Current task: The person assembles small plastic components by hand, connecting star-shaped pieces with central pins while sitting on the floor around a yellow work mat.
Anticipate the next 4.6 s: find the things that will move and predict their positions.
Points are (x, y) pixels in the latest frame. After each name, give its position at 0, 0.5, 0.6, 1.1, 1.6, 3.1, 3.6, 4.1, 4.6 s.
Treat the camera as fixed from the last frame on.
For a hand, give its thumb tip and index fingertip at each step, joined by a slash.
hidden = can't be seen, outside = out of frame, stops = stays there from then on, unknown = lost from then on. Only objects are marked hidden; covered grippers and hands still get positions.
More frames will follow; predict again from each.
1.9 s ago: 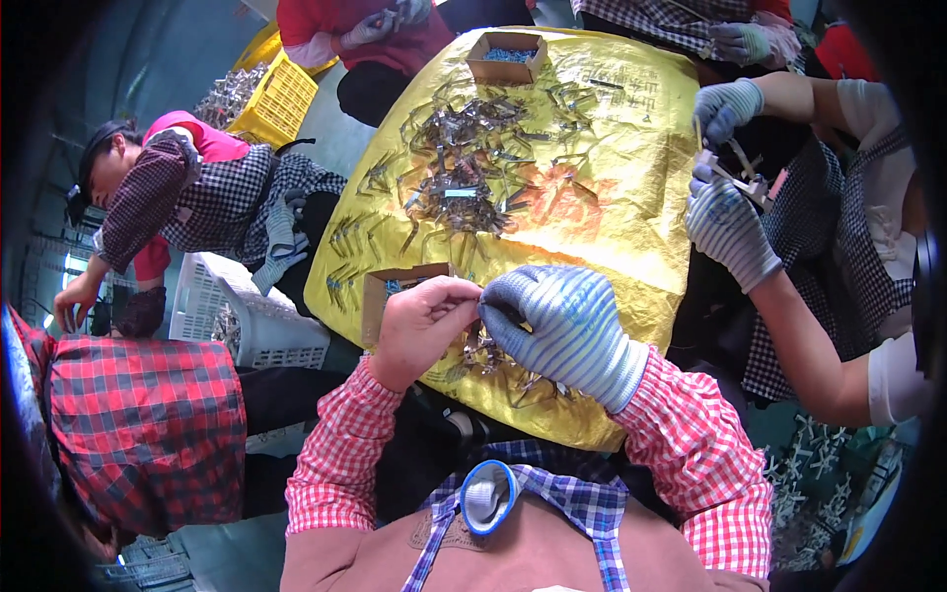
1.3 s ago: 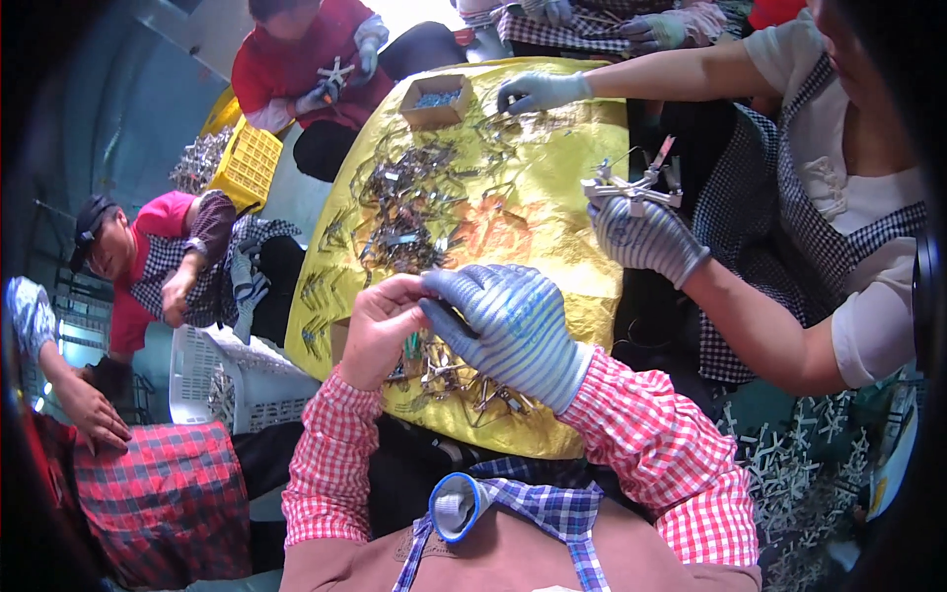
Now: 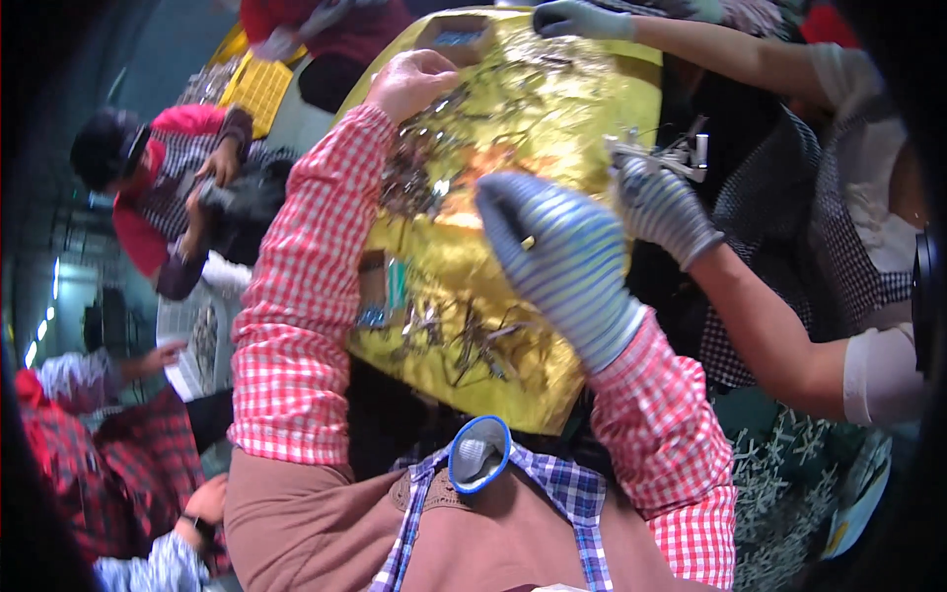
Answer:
bunch of flat metal strips: hidden hidden hidden hidden hidden (441, 285) (439, 293) (427, 297) (419, 304)
left hand: (452, 76)/(447, 74) (358, 293)/(358, 284) (359, 294)/(360, 285) (361, 293)/(360, 280) (363, 273)/(376, 266) (353, 278)/(352, 270) (357, 283)/(351, 277) (380, 298)/(392, 293) (395, 297)/(403, 296)
right hand: (487, 208)/(494, 191) (477, 272)/(472, 264) (490, 264)/(484, 259) (497, 295)/(488, 291) (482, 300)/(477, 288) (433, 269)/(438, 264) (427, 273)/(427, 258) (415, 284)/(424, 277) (408, 286)/(413, 278)

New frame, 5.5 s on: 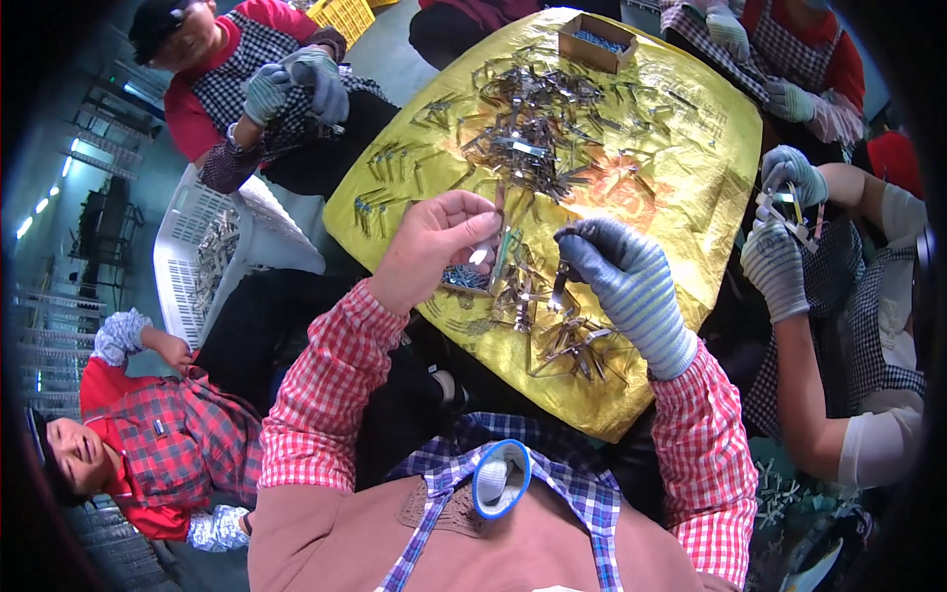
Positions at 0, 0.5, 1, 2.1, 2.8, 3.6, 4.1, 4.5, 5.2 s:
bunch of flat metal strips: (562, 272) (567, 281) (565, 284) (582, 295) (620, 303) (620, 286) (625, 296) (619, 304) (653, 331)
hinged metal strip pair: (499, 215) (464, 199) (344, 196) (368, 204) (368, 204) hidden hidden hidden hidden
hinged metal strip pair: hidden hidden hidden hidden hidden (612, 287) (614, 296) (607, 303) (611, 134)
left hand: (492, 218)/(497, 217) (463, 183)/(469, 183) (342, 185)/(341, 187) (447, 244)/(452, 234) (473, 240)/(468, 234) (601, 271)/(609, 261) (612, 282)/(620, 272) (613, 280)/(620, 267) (611, 135)/(612, 130)
right hand: (564, 248)/(561, 243) (572, 254)/(568, 249) (568, 256)/(565, 250) (584, 262)/(580, 255) (626, 273)/(620, 266) (634, 267)/(636, 251) (641, 274)/(644, 257) (631, 281)/(635, 264) (658, 308)/(660, 292)

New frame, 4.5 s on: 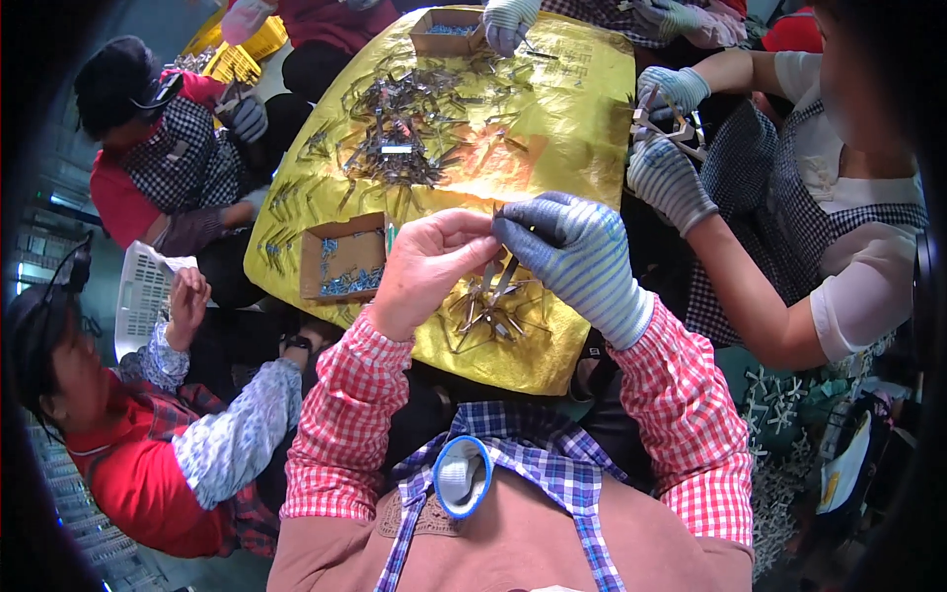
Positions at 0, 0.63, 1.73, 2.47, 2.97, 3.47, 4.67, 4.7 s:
bunch of flat metal strips: (500, 260) (553, 278) (518, 269) (491, 268) (500, 275) (511, 269) stops
hinged metal strip pair: (491, 263) (476, 108) hidden hidden hidden hidden hidden hidden
left hand: (491, 241)/(499, 226) (475, 109)/(477, 104) (365, 200)/(361, 193) (354, 241)/(358, 232) (351, 246)/(356, 238) (389, 234)/(387, 225) (328, 231)/(331, 226) (319, 227)/(324, 221)
right hand: (503, 234)/(505, 217) (551, 253)/(547, 236) (527, 236)/(523, 225) (497, 244)/(499, 231) (505, 249)/(507, 236) (518, 242)/(517, 231) (514, 235)/(515, 223) (511, 236)/(513, 224)

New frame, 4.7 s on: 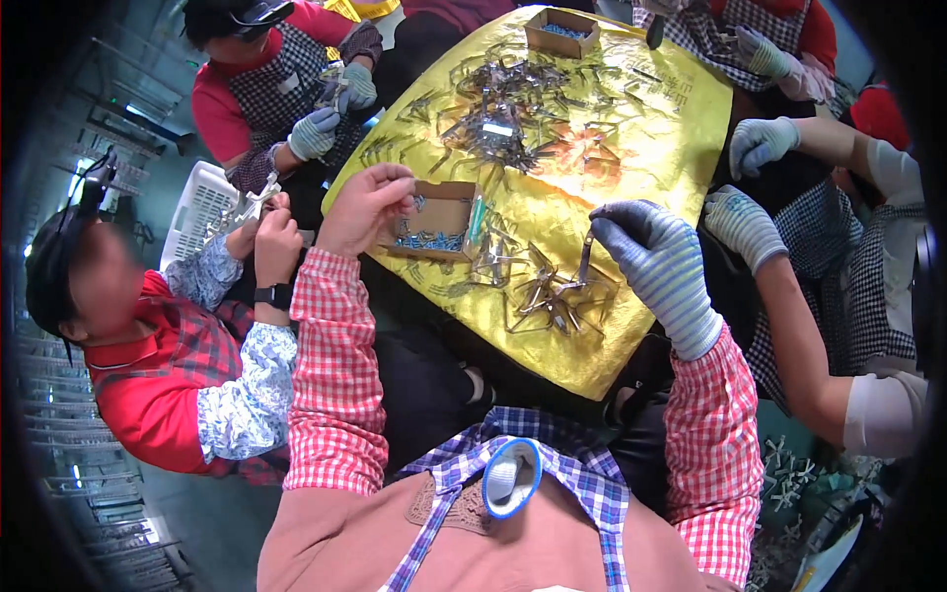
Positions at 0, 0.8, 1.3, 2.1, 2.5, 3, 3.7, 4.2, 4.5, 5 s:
small cardboard box of blue pins: (434, 221) (434, 221) (434, 221) (434, 221) (434, 221) (433, 220) (433, 219) (454, 229) stops
bunch of flat metal strips: (586, 255) (545, 259) (548, 263) (540, 207) hidden hidden hidden hidden hidden hidden
left hand: (408, 183)/(412, 180) (534, 245)/(536, 240) (546, 251)/(547, 244) (539, 190)/(543, 179) (625, 109)/(627, 109) (587, 93)/(580, 79) (435, 260)/(438, 243) (414, 248)/(428, 231) (469, 260)/(479, 256) (455, 242)/(453, 229)
right hand: (595, 229)/(597, 219) (562, 234)/(565, 220) (559, 241)/(561, 229) (583, 226)/(599, 203) (558, 283)/(577, 282) (616, 283)/(616, 222) (535, 308)/(544, 234) (537, 313)/(543, 234) (527, 293)/(532, 236) (550, 263)/(552, 228)

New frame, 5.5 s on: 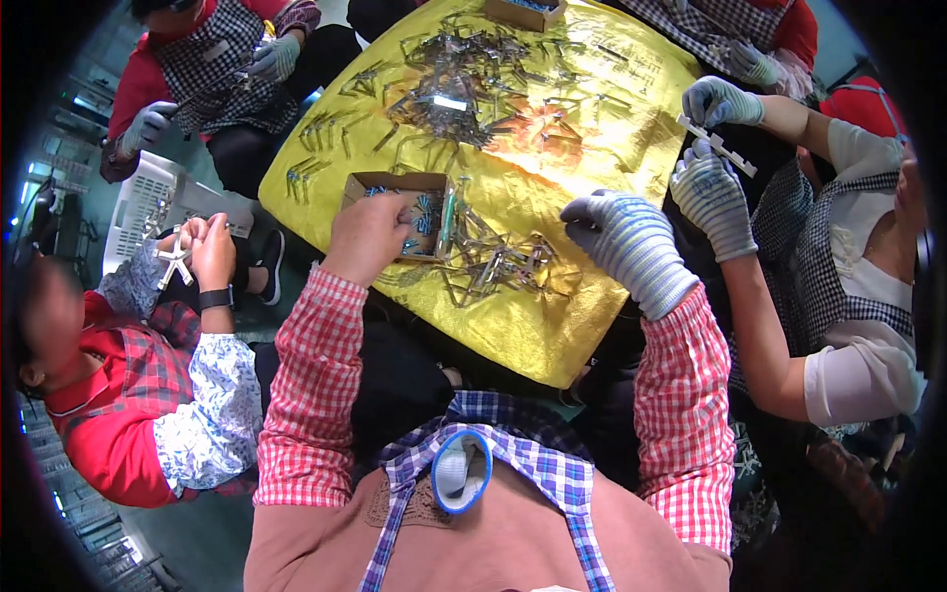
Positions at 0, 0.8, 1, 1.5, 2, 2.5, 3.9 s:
hinged metal strip pair: hidden (563, 221) (566, 238) (527, 224) (494, 249) (501, 246) (484, 248)
left hand: (405, 225)/(398, 215) (410, 219)/(408, 212) (417, 217)/(416, 215) (468, 233)/(470, 227) (483, 238)/(489, 229) (496, 239)/(497, 228) (496, 227)/(497, 211)
right hand: (575, 230)/(572, 217) (559, 210)/(552, 196) (550, 223)/(540, 213) (527, 207)/(522, 199) (510, 234)/(506, 217) (516, 239)/(515, 217) (512, 244)/(523, 228)

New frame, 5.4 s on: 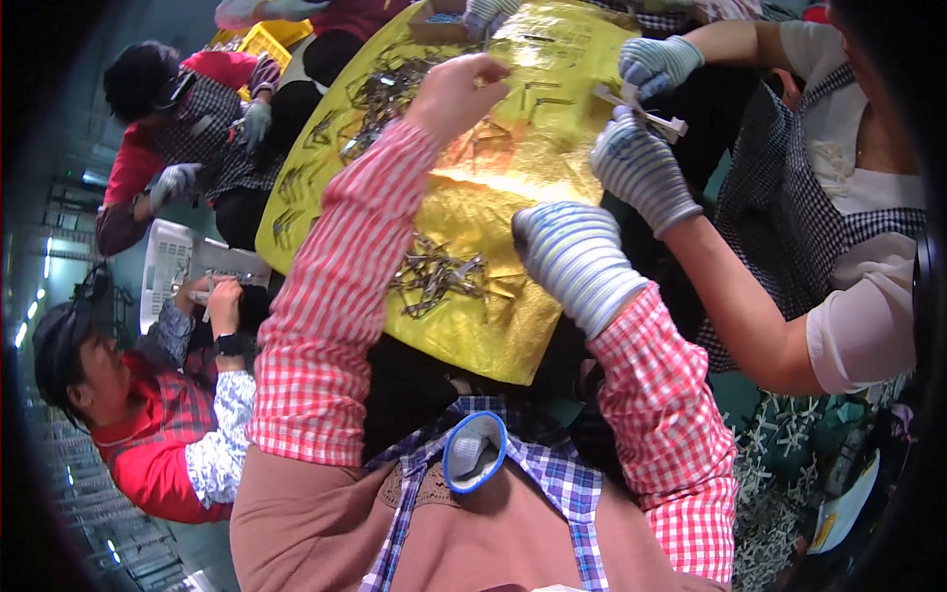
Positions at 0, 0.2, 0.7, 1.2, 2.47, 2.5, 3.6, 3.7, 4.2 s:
hinged metal strip pair: hidden hidden (430, 284) (430, 234) (410, 252) (411, 251) (268, 239) (267, 240) (259, 255)
left hand: (505, 87)/(501, 72) (364, 228)/(361, 219) (362, 257)/(359, 242) (348, 243)/(346, 234) (410, 242)/(397, 227) (410, 241)/(398, 224) (286, 247)/(283, 245) (287, 245)/(284, 243) (360, 265)/(356, 253)
right hand: (529, 243)/(532, 239) (488, 248)/(491, 239) (455, 279)/(449, 267) (443, 235)/(432, 213) (426, 259)/(421, 213) (426, 259)/(421, 213) (467, 233)/(464, 216) (463, 242)/(459, 225) (471, 253)/(475, 230)

